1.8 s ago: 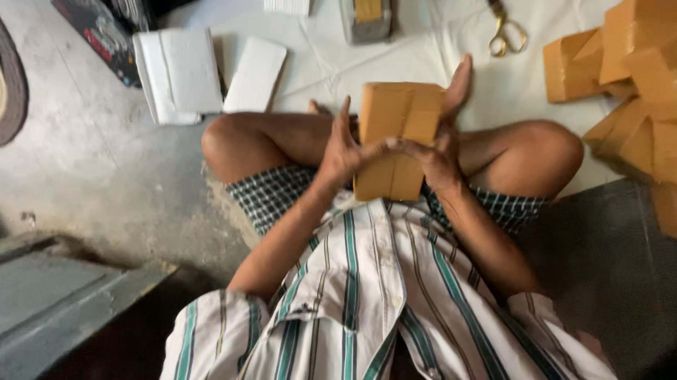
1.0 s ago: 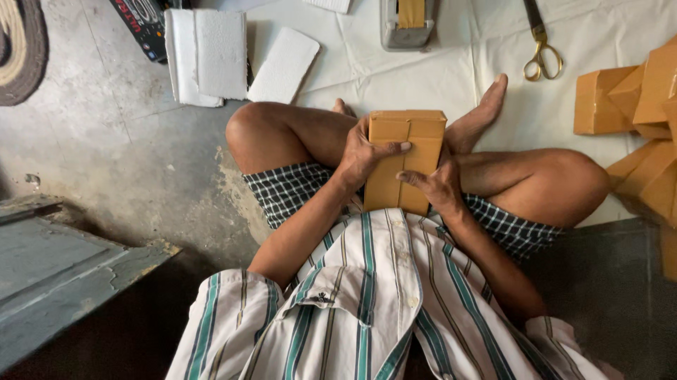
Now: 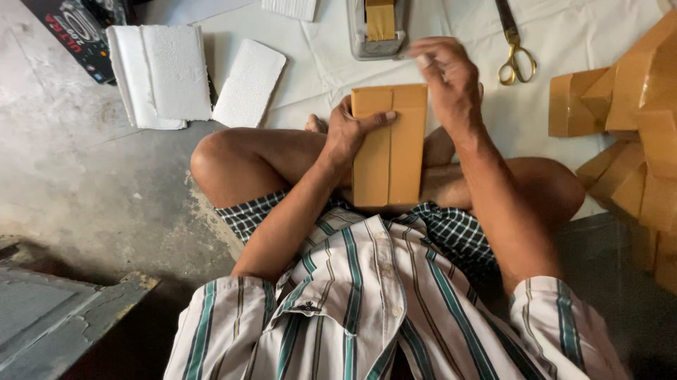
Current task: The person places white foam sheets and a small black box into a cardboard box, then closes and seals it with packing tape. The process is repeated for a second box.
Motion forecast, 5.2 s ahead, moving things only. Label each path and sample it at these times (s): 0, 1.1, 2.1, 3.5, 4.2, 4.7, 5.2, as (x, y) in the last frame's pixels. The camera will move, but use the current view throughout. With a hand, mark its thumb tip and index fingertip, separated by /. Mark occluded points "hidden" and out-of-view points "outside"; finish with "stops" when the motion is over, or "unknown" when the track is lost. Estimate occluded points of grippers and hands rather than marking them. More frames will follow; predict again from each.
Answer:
brown cardboard box: (388, 146) (396, 146) (395, 95) (394, 108) (395, 107) (401, 111) (400, 113)
strip of brown packing tape: (380, 22) (380, 22) outside (379, 23) (382, 27) (391, 23) (385, 25)
left hand: (391, 114)/(382, 101) (400, 112)/(388, 86) (385, 57)/(372, 46) (388, 76)/(370, 50) (390, 78)/(375, 50) (394, 82)/(377, 49) (394, 83)/(372, 54)
right hand: (422, 59)/(415, 56) (433, 107)/(431, 76) outside (398, 52)/(414, 42) (397, 68)/(423, 83) (386, 55)/(424, 47) (390, 78)/(401, 63)

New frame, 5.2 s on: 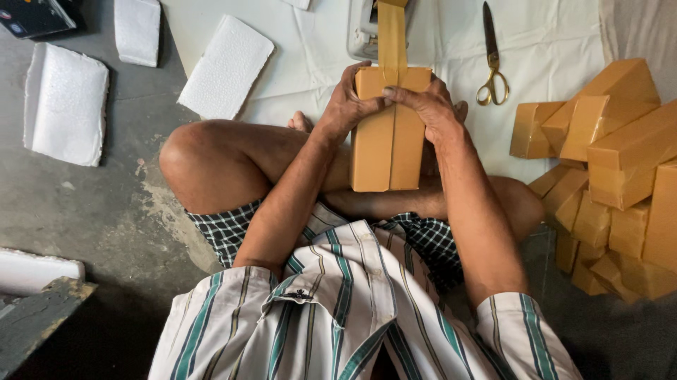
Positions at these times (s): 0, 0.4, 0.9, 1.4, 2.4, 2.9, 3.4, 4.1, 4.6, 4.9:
strip of brown packing tape: (392, 40) (393, 38) (392, 40) (389, 47) (390, 52) (390, 52) (390, 54) (393, 47) (394, 42) (396, 35)
left hand: (391, 100)/(367, 62) (390, 98)/(372, 72) (389, 98)/(369, 74) (383, 96)/(368, 85) (378, 100)/(360, 82) (379, 102)/(360, 82) (381, 101)/(362, 80) (382, 99)/(365, 74) (380, 98)/(369, 82) (371, 76)/(377, 75)
right hand: (390, 95)/(395, 77) (436, 55)/(394, 65) (404, 71)/(413, 73) (396, 68)/(394, 73) (393, 78)/(406, 59) (390, 78)/(404, 57) (391, 81)/(406, 59) (386, 90)/(401, 72) (382, 90)/(390, 82) (390, 87)/(391, 81)

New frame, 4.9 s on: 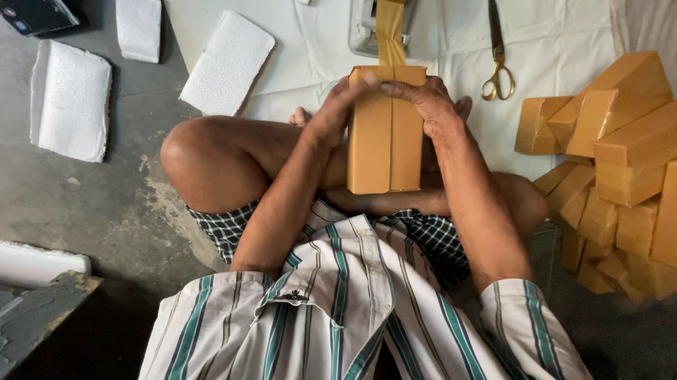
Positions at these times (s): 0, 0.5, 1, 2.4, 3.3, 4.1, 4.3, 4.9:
brown cardboard box: (386, 130) (388, 126) (392, 82) (388, 93) (391, 91) (376, 106) (370, 111) (371, 125)
strip of brown packing tape: (390, 36) (400, 14) outside (400, 18) (397, 16) (387, 2) (376, 15) (370, 57)
left hand: (366, 79)/(373, 77) (313, 3)/(386, 16) (372, 59)/(380, 10) (390, 111)/(373, 72) (385, 103)/(373, 68) outside (330, 54)/(328, 74) (348, 106)/(338, 82)
right hand: (385, 89)/(387, 83) (387, 89)/(389, 72) (381, 76)/(421, 42) (397, 50)/(416, 73) (394, 112)/(424, 48) (375, 128)/(396, 95) (368, 124)/(381, 97) (390, 97)/(380, 84)

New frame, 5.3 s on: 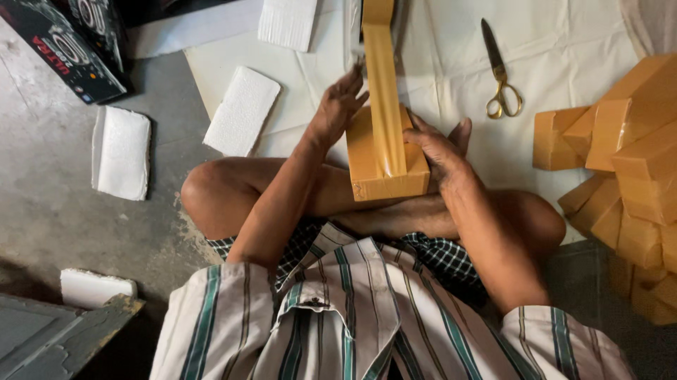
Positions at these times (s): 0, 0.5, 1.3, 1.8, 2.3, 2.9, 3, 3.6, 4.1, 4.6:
brown cardboard box: (386, 154) (373, 150) (378, 143) (382, 144) (385, 145) (387, 148) (387, 148) (388, 149) (388, 148) (390, 157)
strip of brown packing tape: (384, 97) (379, 103) (382, 108) (385, 110) (387, 115) (388, 120) (389, 121) (389, 123) stops
left hand: (358, 102)/(359, 64) (360, 93)/(343, 93) (364, 88)/(366, 92) (362, 87)/(357, 86) (362, 89)/(365, 97) (388, 104)/(370, 103) (385, 100)/(370, 101) (388, 101)/(373, 101) (384, 101)/(372, 102) (383, 106)/(373, 107)
right hand: (400, 134)/(394, 110) (391, 145)/(398, 106) (470, 127)/(416, 105) (448, 123)/(420, 103) (467, 121)/(416, 103) (422, 134)/(418, 113) (421, 135)/(415, 112) (421, 135)/(421, 114) (378, 189)/(442, 129) (401, 99)/(450, 71)

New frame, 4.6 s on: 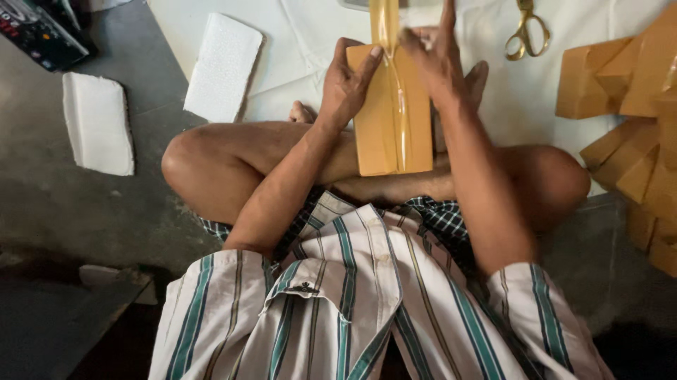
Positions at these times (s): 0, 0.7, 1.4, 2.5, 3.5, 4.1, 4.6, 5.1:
brown cardboard box: (391, 110) (391, 105) (393, 115) (384, 98) (371, 59) (374, 61) stops
strip of brown packing tape: (392, 72) (390, 72) (394, 67) (379, 12) outside outside stops
left hand: (378, 49)/(367, 52) (372, 49)/(363, 49) (382, 52)/(375, 54) outside (381, 44)/(353, 8) (387, 49)/(354, 13) stops
right hand: (399, 38)/outside (393, 105)/(454, 64) (389, 97)/(446, 43) (386, 63)/(398, 38) (382, 16)/(396, 17) outside/(385, 8) outside/(374, 8) outside/(394, 14)

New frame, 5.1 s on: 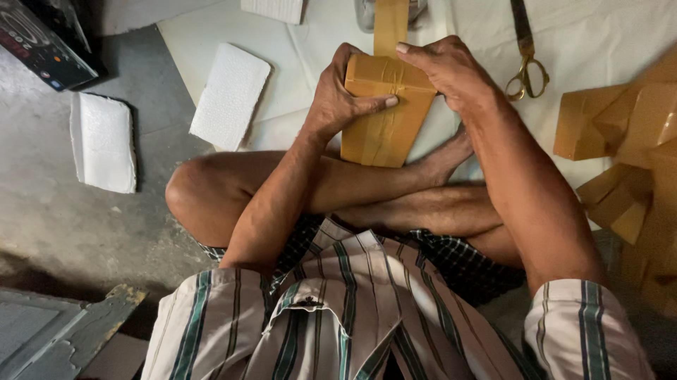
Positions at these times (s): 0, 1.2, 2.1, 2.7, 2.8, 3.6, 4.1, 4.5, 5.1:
brown cardboard box: (386, 110) (382, 118) (376, 109) (394, 138) (395, 140) (386, 114) (373, 108) (373, 105) (376, 104)
strip of brown packing tape: (390, 32) (387, 34) (373, 29) (385, 58) (383, 60) (386, 65) (377, 75) (378, 79) (376, 85)
left hand: (396, 105)/(368, 68) (319, 35)/(381, 60) (337, 73)/(346, 92) (365, 115)/(378, 108) (363, 116)/(360, 95) (343, 45)/(338, 30) (348, 41)/(359, 49) (344, 39)/(360, 50) (342, 35)/(347, 29)
right hand: (403, 53)/(404, 71) (388, 124)/(389, 88) (376, 141)/(392, 96) (427, 95)/(409, 104) (416, 107)/(407, 111) (407, 111)/(419, 66) (403, 96)/(413, 61) (404, 99)/(417, 64) (407, 101)/(422, 63)

